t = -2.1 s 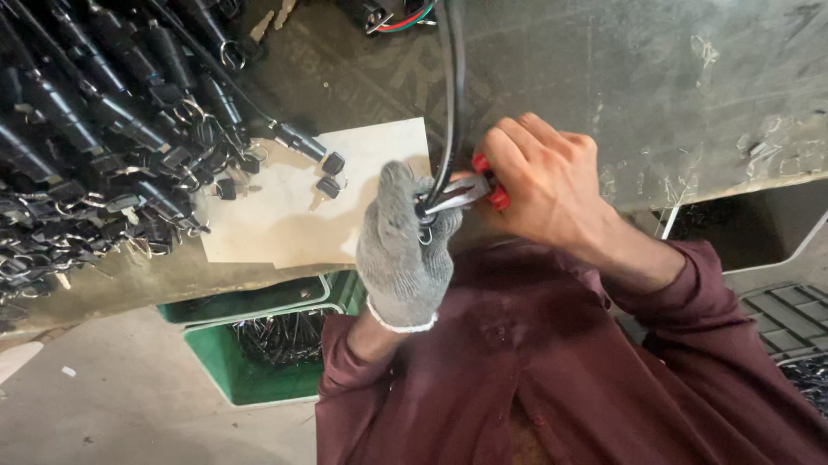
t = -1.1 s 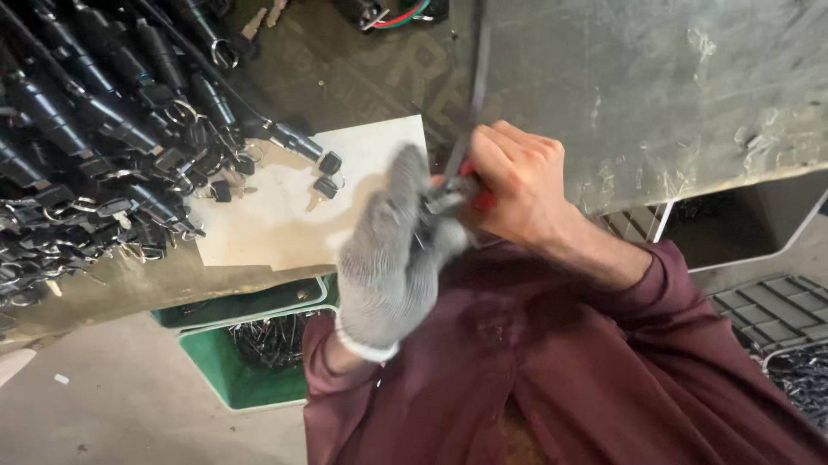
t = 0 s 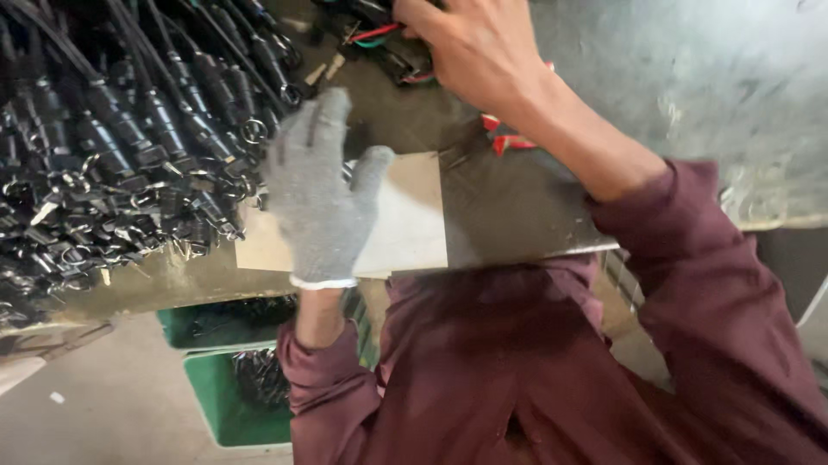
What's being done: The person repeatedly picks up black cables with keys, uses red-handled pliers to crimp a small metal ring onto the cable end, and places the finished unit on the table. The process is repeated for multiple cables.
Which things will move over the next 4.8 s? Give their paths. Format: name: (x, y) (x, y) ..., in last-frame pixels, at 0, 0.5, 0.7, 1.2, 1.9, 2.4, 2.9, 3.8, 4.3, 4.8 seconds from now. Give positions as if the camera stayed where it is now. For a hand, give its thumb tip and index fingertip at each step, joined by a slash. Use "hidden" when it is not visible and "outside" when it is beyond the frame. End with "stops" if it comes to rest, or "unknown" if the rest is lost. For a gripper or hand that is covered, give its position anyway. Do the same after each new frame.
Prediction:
black cable with key switch: hidden (526, 176) (466, 224) (392, 274) (550, 303) (415, 216) (421, 244) (417, 205) (437, 175) (408, 173)
left hand: (376, 167)/(327, 109) (478, 244)/(482, 237) (472, 232)/(479, 229) (372, 280)/(389, 250) (538, 310)/(538, 300) (450, 225)/(449, 206) (460, 242)/(429, 213) (459, 235)/(464, 195) (453, 220)/(464, 204) (405, 211)/(420, 193)

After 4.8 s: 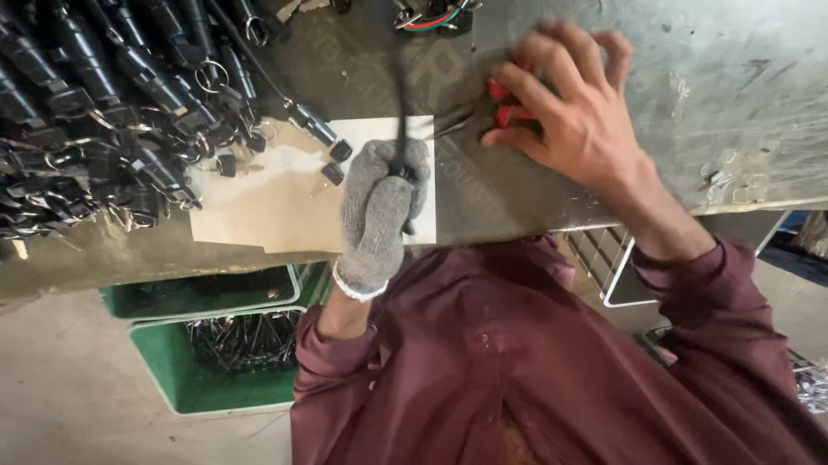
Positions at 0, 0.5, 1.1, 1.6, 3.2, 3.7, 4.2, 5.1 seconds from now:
red-handled pliers: (501, 103) (479, 185) (464, 198) (478, 209) (482, 109) (490, 103) stops
black cable with key switch: (401, 139) (460, 202) (442, 182) (456, 193) (83, 135) hidden hidden hidden
black cable with key switch: hidden hidden hidden hidden hidden outside outside (426, 305)
left hand: (397, 184)/(413, 163) (432, 229)/(413, 194) (452, 241)/(399, 172) (449, 227)/(399, 187) (193, 182)/(70, 138) (445, 160)/(429, 103) (446, 162)/(404, 100) (406, 184)/(442, 165)
right hand: (490, 150)/(508, 75) (451, 190)/(472, 168) (451, 206)/(455, 171) (469, 207)/(483, 178) (486, 102)/(506, 58) (521, 6)/outside (550, 13)/(537, 0) (462, 293)/(461, 275)

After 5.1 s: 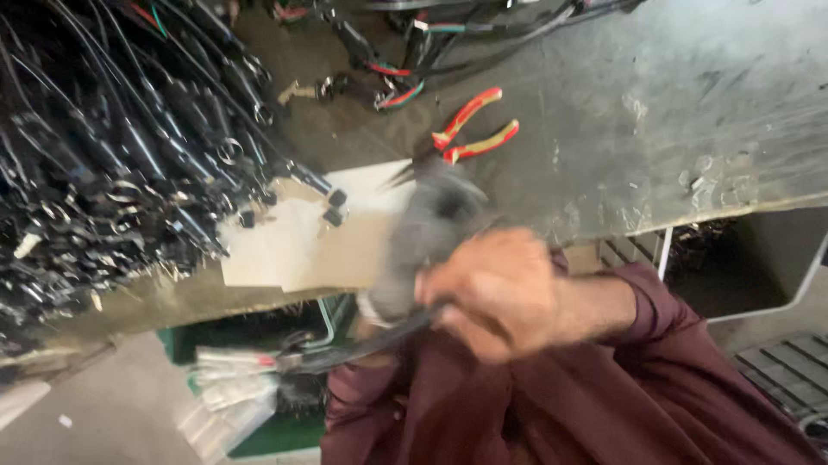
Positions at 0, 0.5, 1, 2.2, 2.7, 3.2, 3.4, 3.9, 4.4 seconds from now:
black cable with key switch: (408, 325) (449, 246) (500, 265) (395, 238) (390, 231) (396, 244) (392, 251) (386, 224) (355, 172)
left hand: (384, 221)/(419, 202) (434, 273)/(448, 242) (488, 300)/(502, 285) (428, 231)/(418, 214) (420, 225)/(413, 208) (427, 255)/(436, 218) (435, 265)/(437, 221) (421, 247)/(427, 227) (381, 219)/(389, 199)
right hand: (436, 312)/(432, 295) (461, 262)/(462, 210) (668, 166)/(587, 197) (442, 241)/(432, 204) (434, 229)/(424, 222) (435, 246)/(416, 241) (436, 255)/(435, 262) (434, 253)/(416, 225) (450, 181)/(448, 124)

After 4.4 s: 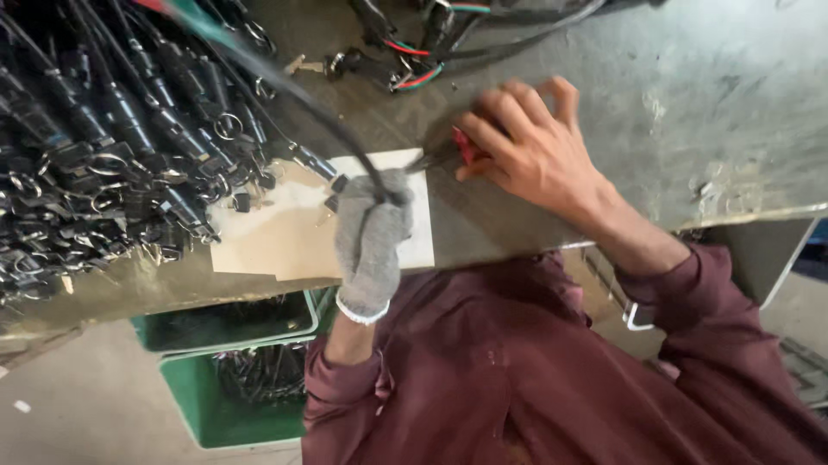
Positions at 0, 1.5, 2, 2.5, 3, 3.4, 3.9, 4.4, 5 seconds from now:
red-handled pliers: (463, 146) (467, 214) (471, 209) (466, 153) (484, 129) stops
black cable with key switch: (362, 158) (436, 192) (454, 204) (245, 229) hidden hidden hidden hidden hidden
black cable with key switch: hidden hidden hidden hidden hidden (458, 163) (488, 174) (513, 172) (415, 225)
left hand: (388, 208)/(395, 188) (425, 226)/(383, 196) (453, 258)/(419, 189) (277, 231)/(260, 194) (395, 181)/(356, 129) (427, 228)/(366, 193) (452, 240)/(449, 210) (453, 244)/(461, 249) (370, 225)/(383, 200)
right hand: (457, 173)/(460, 113) (472, 220)/(481, 197) (456, 215)/(456, 190) (440, 191)/(464, 132) unknown

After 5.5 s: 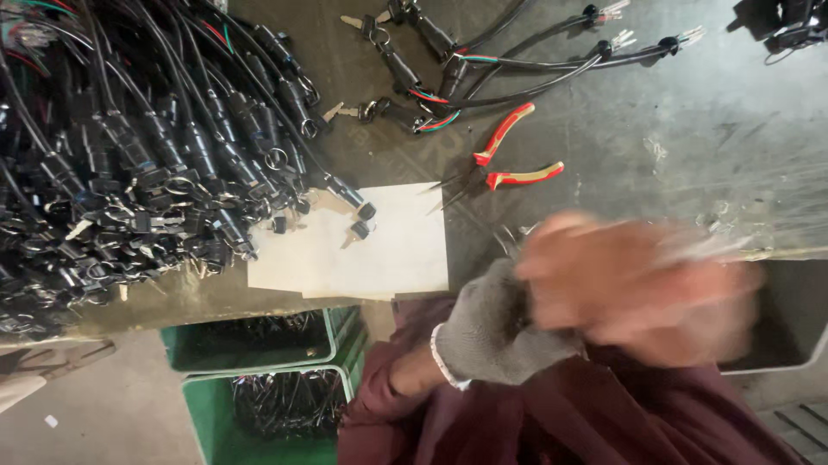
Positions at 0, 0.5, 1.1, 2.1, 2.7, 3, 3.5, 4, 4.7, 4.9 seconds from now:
red-handled pliers: (497, 165) (497, 165) (497, 165) (497, 165) (497, 165) (497, 165) (508, 166) (487, 240) (489, 247) (493, 248)
black cable with key switch: (543, 304) (468, 224) (436, 248) (434, 232) (429, 278) (439, 197) (424, 193) (472, 233) (458, 236) (461, 231)
left hand: (570, 348)/(556, 296) (435, 267)/(467, 244) (455, 250)/(452, 224) (465, 251)/(434, 214) (474, 288)/(479, 275) (447, 241)/(453, 207) (422, 240)/(434, 225) (426, 252)/(441, 208) (464, 271)/(416, 228) (452, 263)/(421, 230)
right hand: (693, 266)/(601, 284) (575, 171)/(513, 141) (465, 254)/(486, 193) (475, 251)/(460, 240) (477, 299)/(451, 283) (463, 251)/(468, 211) (490, 208)/(511, 162) (461, 238)/(489, 220) (481, 250)/(500, 231) (488, 258)/(505, 236)

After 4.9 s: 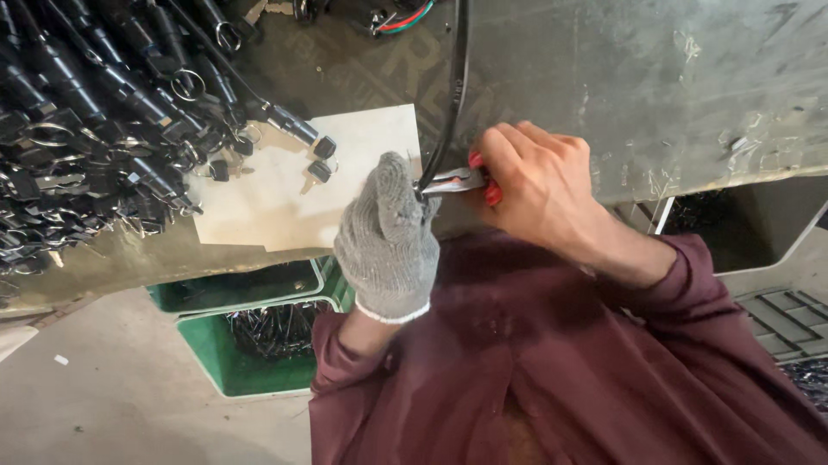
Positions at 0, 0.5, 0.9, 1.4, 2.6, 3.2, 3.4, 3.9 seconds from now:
red-handled pliers: (475, 178) (478, 183) (445, 148) (472, 100) stops
black cable with key switch: (436, 160) (457, 178) (382, 184) hidden outside stops
black cable with key switch: hidden hidden hidden hidden (408, 194) (550, 225) (419, 163) (415, 184)
left hand: (429, 196)/(388, 161) (453, 235)/(425, 150) (384, 207)/(337, 140) (371, 141)/(299, 68) (301, 204)/(361, 186) (539, 258)/(543, 236) (424, 175)/(437, 161) (432, 190)/(415, 164)
right hand: (470, 187)/(489, 161) (442, 174)/(452, 150) (450, 158)/(453, 120) unknown

